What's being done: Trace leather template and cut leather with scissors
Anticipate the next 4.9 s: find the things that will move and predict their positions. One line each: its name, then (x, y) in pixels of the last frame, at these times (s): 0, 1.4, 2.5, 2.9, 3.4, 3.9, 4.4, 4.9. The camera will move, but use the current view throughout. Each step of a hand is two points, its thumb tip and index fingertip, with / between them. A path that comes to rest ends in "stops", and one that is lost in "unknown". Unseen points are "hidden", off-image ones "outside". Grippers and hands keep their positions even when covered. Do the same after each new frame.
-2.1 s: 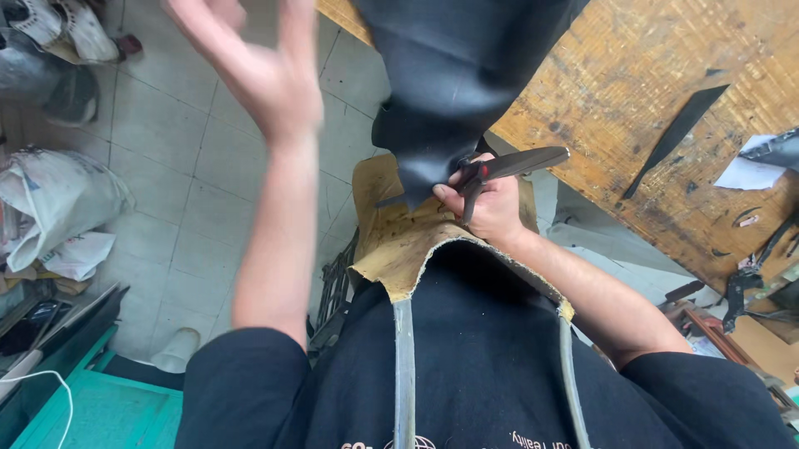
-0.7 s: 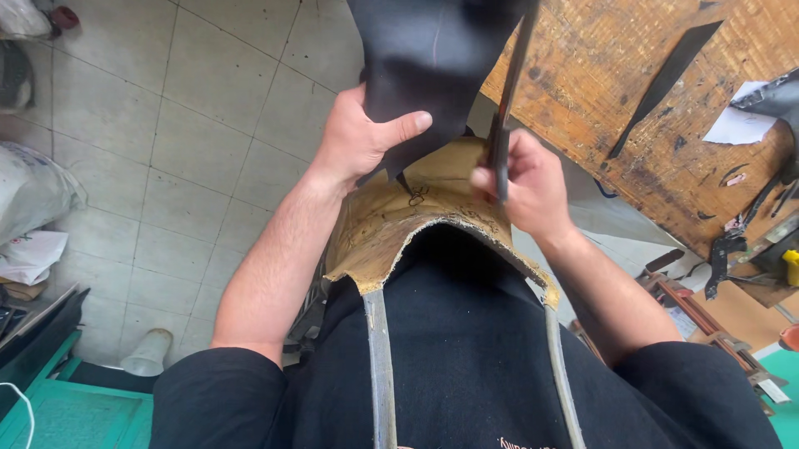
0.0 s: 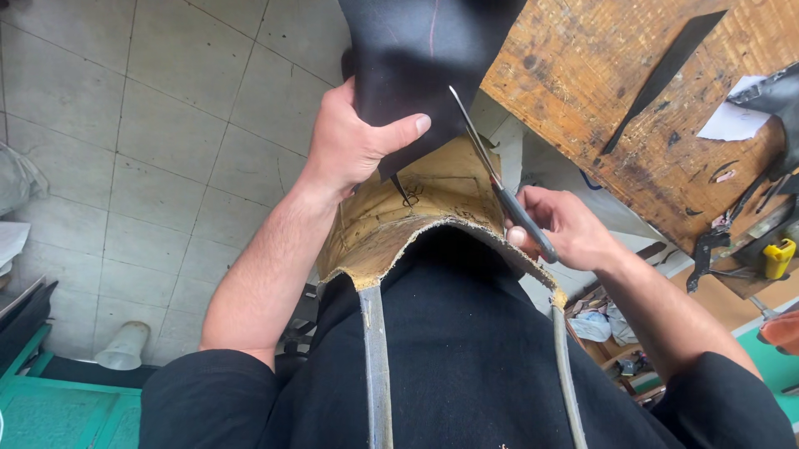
large black-handled scissors: (497, 182) (481, 175) (478, 171) (477, 170) (477, 169) (474, 165) stops
left hand: (426, 124)/(408, 94) (427, 119)/(406, 99) (432, 121)/(411, 111) (430, 121)/(407, 114) (432, 122)/(411, 112) (425, 128)/(409, 103) (424, 130)/(408, 107) (429, 128)/(413, 109)
right hand: (506, 238)/(517, 230) (491, 229)/(499, 224) (487, 226)/(496, 220) (487, 226)/(499, 224) (486, 226)/(497, 221) (484, 222)/(492, 218) stops

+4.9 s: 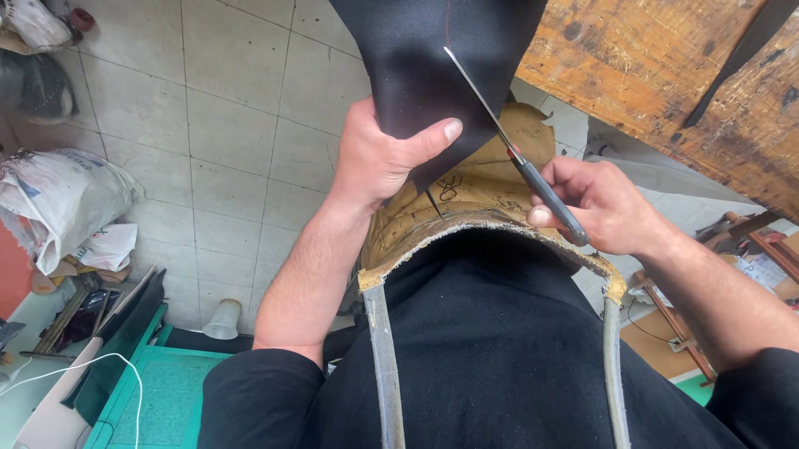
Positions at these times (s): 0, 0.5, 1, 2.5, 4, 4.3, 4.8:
black leather sheet: (437, 57) (439, 56) (440, 56) (440, 47) (440, 44) (441, 43) (441, 38)
left hand: (450, 130)/(432, 108) (457, 128)/(434, 121) (458, 130)/(440, 114) (458, 135)/(433, 133) (461, 136)/(443, 130) (462, 135)/(445, 127) (464, 137)/(443, 135)
right hand: (529, 220)/(539, 211) (533, 219)/(549, 208) (530, 215)/(544, 206) (531, 219)/(536, 209) (520, 212)/(531, 202) (520, 210)/(535, 204) (517, 208)/(525, 197)

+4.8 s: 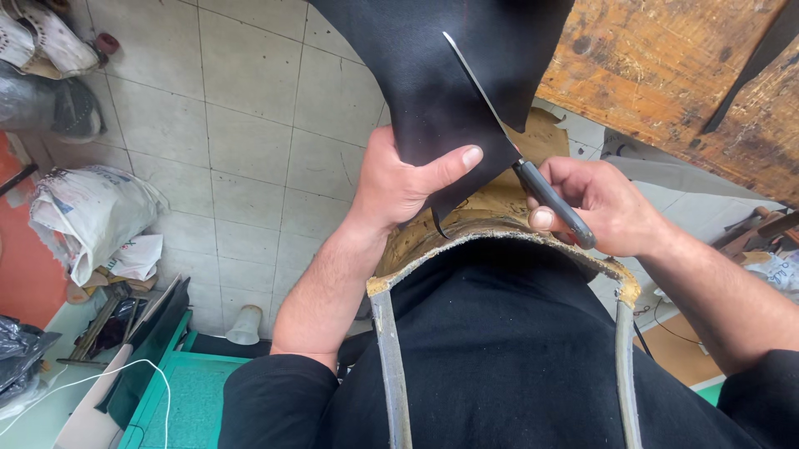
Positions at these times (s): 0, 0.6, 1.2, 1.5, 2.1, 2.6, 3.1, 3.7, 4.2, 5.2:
black leather sheet: (449, 60) (450, 60) (449, 59) (449, 57) (447, 48) (446, 46) (443, 24) (442, 4) outside outside
large black-handled scissors: (516, 152) (513, 150) (507, 138) (506, 136) (503, 126) (502, 126) (505, 125) (504, 115) (501, 116) (495, 113)
left hand: (475, 155)/(454, 152) (475, 156)/(449, 157) (471, 162)/(460, 140) (475, 161)/(463, 141) (478, 162)/(466, 144) (471, 161)/(460, 141) (418, 88)/(431, 75) (471, 80)/(457, 90) (471, 87)/(459, 90) (466, 96)/(457, 92)
right hand: (531, 221)/(539, 209) (527, 220)/(538, 215) (516, 219)/(524, 216) (512, 218)/(522, 216) (509, 216)/(515, 212) (506, 211)/(516, 211) (515, 211)/(521, 214) (522, 213)/(527, 214) (517, 207)/(524, 211) (506, 211)/(511, 214)

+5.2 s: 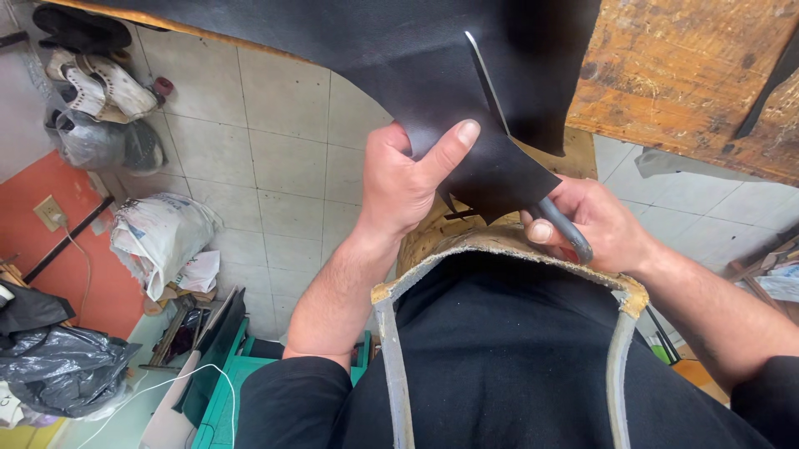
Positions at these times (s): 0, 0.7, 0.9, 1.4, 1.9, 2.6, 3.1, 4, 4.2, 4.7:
black leather sheet: (424, 50) (419, 46) (410, 38) outside (382, 17) (382, 23) (382, 15) (371, 13) stops
left hand: (474, 135)/(466, 128) (468, 140)/(464, 138) (471, 132)/(465, 133) (438, 92)/(403, 124) (495, 108)/(421, 136) (480, 111)/(472, 98) (480, 108)/(472, 97) (479, 113)/(469, 89) stops
right hand: (527, 231)/(533, 232) (516, 234)/(529, 246) (515, 231)/(525, 240) (525, 224)/(532, 233) (535, 235)/(563, 269) (516, 235)/(537, 250) (513, 229)/(543, 247) (501, 230)/(478, 205) (497, 230)/(478, 210) (490, 229)/(478, 216)

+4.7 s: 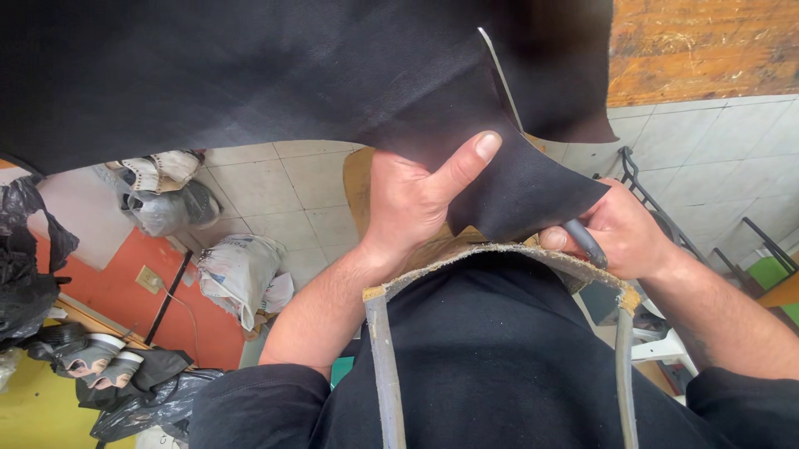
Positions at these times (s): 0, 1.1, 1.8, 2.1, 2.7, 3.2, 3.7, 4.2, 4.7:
black leather sheet: (356, 75) (347, 75) (344, 70) (347, 71) (346, 67) (339, 64) stops
left hand: (492, 142)/(475, 111) (488, 141)/(477, 119) (492, 149)/(479, 114) (490, 141)/(481, 122) (489, 139)/(479, 119) (488, 138)/(478, 123) (488, 141)/(484, 136) (488, 138)/(485, 135) (490, 140)/(489, 141)
right hand: (536, 236)/(520, 222) (535, 234)/(530, 204) (529, 233)/(523, 206) (529, 229)/(538, 214) (524, 229)/(527, 212) (519, 229)/(521, 211) (520, 224)/(533, 216) (513, 224)/(527, 216) (515, 217)/(526, 208)

